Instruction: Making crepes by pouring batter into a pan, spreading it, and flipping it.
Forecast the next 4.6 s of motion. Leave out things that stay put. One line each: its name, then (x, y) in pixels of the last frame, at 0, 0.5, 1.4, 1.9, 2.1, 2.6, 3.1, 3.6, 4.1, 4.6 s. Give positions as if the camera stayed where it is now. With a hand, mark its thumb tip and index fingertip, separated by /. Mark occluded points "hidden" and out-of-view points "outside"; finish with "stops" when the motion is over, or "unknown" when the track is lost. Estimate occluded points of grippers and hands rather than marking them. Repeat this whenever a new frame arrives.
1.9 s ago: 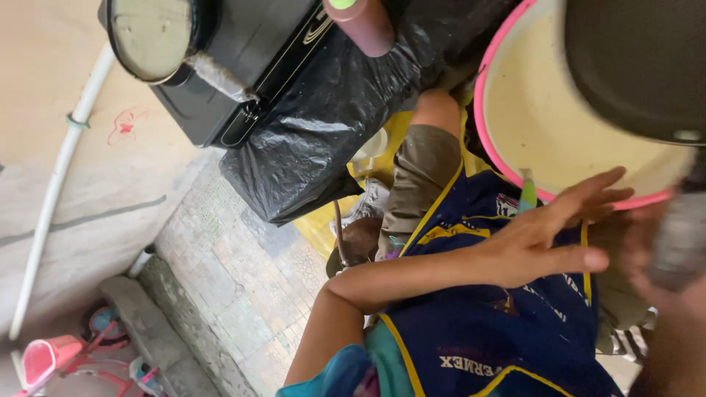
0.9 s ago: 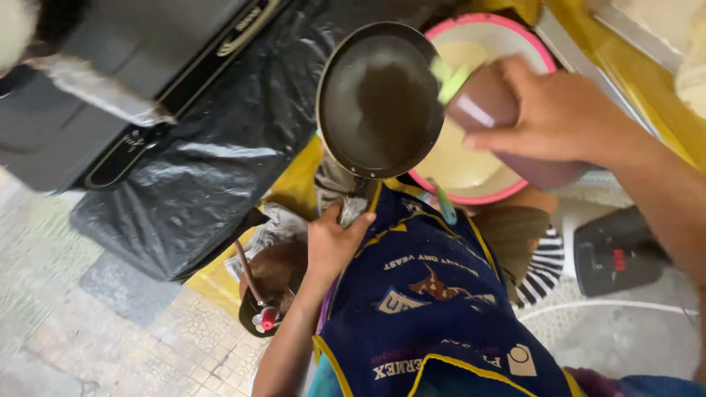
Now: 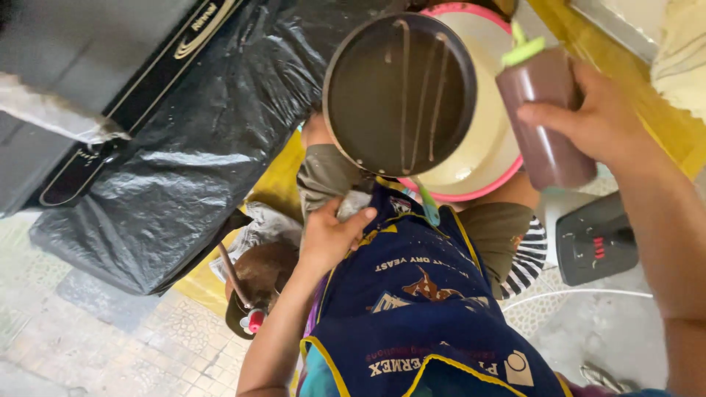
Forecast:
black frying pan with wrapped handle: (399, 95) (86, 76) (402, 99) (442, 81) (452, 91) (435, 63) (472, 45) (497, 121) (498, 110) (472, 93)
chocolate squeeze bottle with green cap: (543, 116) (253, 9) (244, 32) stops
ladle with green handle: (428, 204) (451, 189) (492, 161) (549, 162) (533, 150) (549, 83) (524, 121) (517, 128) (572, 113) (559, 121)
left hand: (373, 211)/(354, 220) (266, 259)/(267, 248) (357, 187)/(340, 198) (378, 148)/(352, 140) (402, 144)/(383, 156) (385, 135)/(379, 149) (426, 138)/(420, 153) (439, 169)/(419, 179) (434, 190)/(426, 197) (410, 168)/(394, 175)
right hand: (526, 114)/(545, 70) (242, 50)/outside (513, 175)/(512, 173) (596, 195)/(593, 172) (580, 193)/(580, 163) (577, 151)/(594, 119) (573, 186)/(577, 159) (540, 184)/(554, 161) (601, 183)/(614, 153) (575, 175)/(593, 154)

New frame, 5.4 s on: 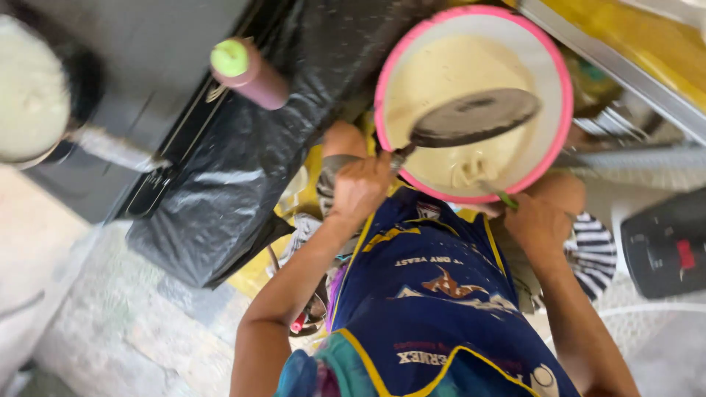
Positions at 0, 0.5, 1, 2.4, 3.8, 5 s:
black frying pan with wrapped handle: (474, 118) (443, 95) outside outside stops
black frying pan with wrapped handle: outside outside outside outside (252, 123) (142, 96)
chocolate squeeze bottle with green cap: (249, 75) (249, 75) (249, 75) (249, 75) (365, 84) (353, 63)
left hand: (385, 166)/(388, 151) (409, 177)/(404, 184) (372, 97)/(378, 106) (295, 59)/(332, 64) (314, 229)/(306, 248) (283, 235)/(284, 244)
right hand: (510, 208)/(512, 200) (490, 139)/(498, 115) outside outside (352, 103)/(373, 21) (333, 90)/(363, 19)

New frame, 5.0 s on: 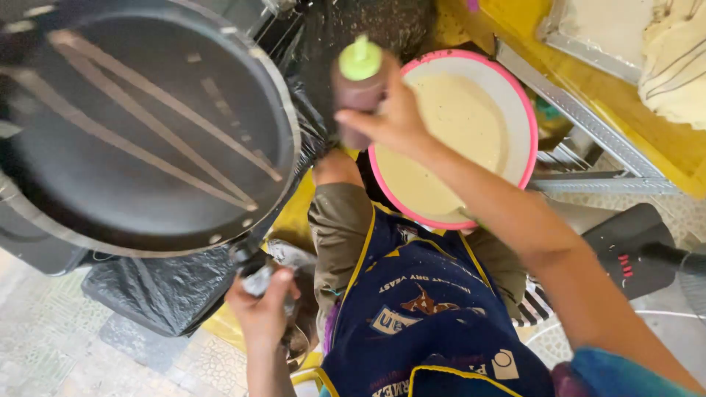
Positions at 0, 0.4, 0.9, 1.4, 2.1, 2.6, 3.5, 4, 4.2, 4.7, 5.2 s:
black frying pan with wrapped handle: (138, 121) (223, 126) (412, 136) (437, 118) (434, 104) (483, 103) (507, 140) (482, 133) (480, 126) (473, 122) (478, 150)
chocolate squeeze bottle with green cap: (360, 94) (321, 94) (276, 93) stops
ladle with green handle: hidden hidden (508, 187) (550, 182) (548, 114) (525, 150) (560, 139) (531, 139) (547, 144) (550, 143) (510, 205)
left hand: (287, 269)/(288, 278) (313, 285)/(309, 283) (378, 212)/(353, 220) (390, 176)/(362, 197) (396, 178)/(400, 194) (440, 162)/(437, 186) (446, 209)/(437, 221) (432, 195)/(420, 207) (430, 190)/(418, 205) (425, 193)/(414, 204) (386, 187)/(384, 196)
right hand: (337, 119)/(368, 52) (355, 148)/(353, 112) (531, 201)/(528, 202) (596, 213)/(593, 197) (578, 172)/(594, 146) (561, 207)/(567, 179) (569, 196)/(585, 178) (539, 196)/(554, 179) (557, 203)/(572, 184) (557, 197)/(573, 180) (536, 235)/(523, 213)

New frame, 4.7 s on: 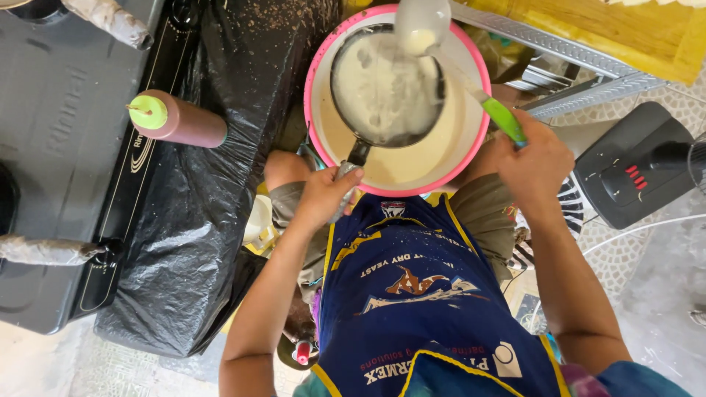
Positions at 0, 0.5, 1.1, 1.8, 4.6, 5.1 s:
black frying pan with wrapped handle: (387, 86) (391, 117) (352, 114) (323, 146) outside outside
black frying pan with wrapped handle: (46, 250) (46, 250) (46, 250) outside hidden outside
ladle with green handle: (466, 84) (458, 156) (449, 179) hidden (467, 172) (467, 172)
left hand: (361, 171)/(358, 184) (314, 179)/(315, 187) (362, 190)/(367, 206) (351, 233)/(357, 225) (307, 338)/(312, 341) (294, 234)/(286, 254)
right hand: (501, 135)/(512, 113) (497, 180)/(482, 159) (446, 197)/(457, 164) (33, 245)/(60, 208) unknown

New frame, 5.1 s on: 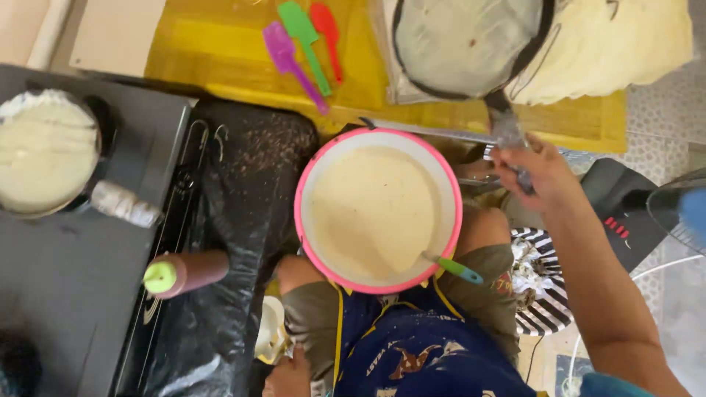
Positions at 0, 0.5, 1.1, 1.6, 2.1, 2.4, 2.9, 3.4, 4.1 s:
black frying pan with wrapped handle: (472, 39) outside (495, 14) (498, 19) (551, 19) (477, 13) (332, 124) (344, 160) (341, 164)
left hand: (300, 345)/(295, 366) (334, 307)/(328, 322) (343, 302)/(334, 315) (351, 300)/(340, 313) (372, 276)/(360, 286) (410, 236)/(398, 233) (406, 234)/(398, 218) (378, 278)/(374, 274) (379, 282)/(376, 280)
right hand: (504, 151)/(496, 140) (563, 60)/(568, 21) (574, 62)/(575, 19) (585, 55)/(582, 7) (553, 53)/(569, 4) (495, 89)/(497, 66) (410, 209)/(395, 230) (323, 237)/(328, 232) (333, 237)/(339, 235)

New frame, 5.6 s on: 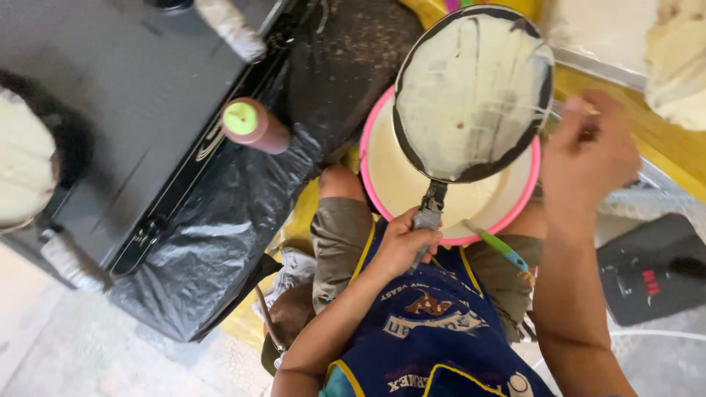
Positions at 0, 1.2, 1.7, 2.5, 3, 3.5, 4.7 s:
black frying pan with wrapped handle: (226, 24) outside outside (696, 20) outside outside (403, 185)
black frying pan with wrapped handle: (473, 94) outside outside outside outside outside hidden
chocolate squeeze bottle with green cap: (256, 127) (256, 127) (256, 127) (256, 127) (256, 127) (256, 127) (449, 169)
left hand: (435, 238)/(434, 228) (190, 20)/(205, 45) (152, 75)/(164, 95) unknown
right hand: (580, 100)/(585, 94) (480, 51)/(438, 23) (693, 123)/outside outside outside (674, 60)/(656, 67) (435, 210)/(454, 157)

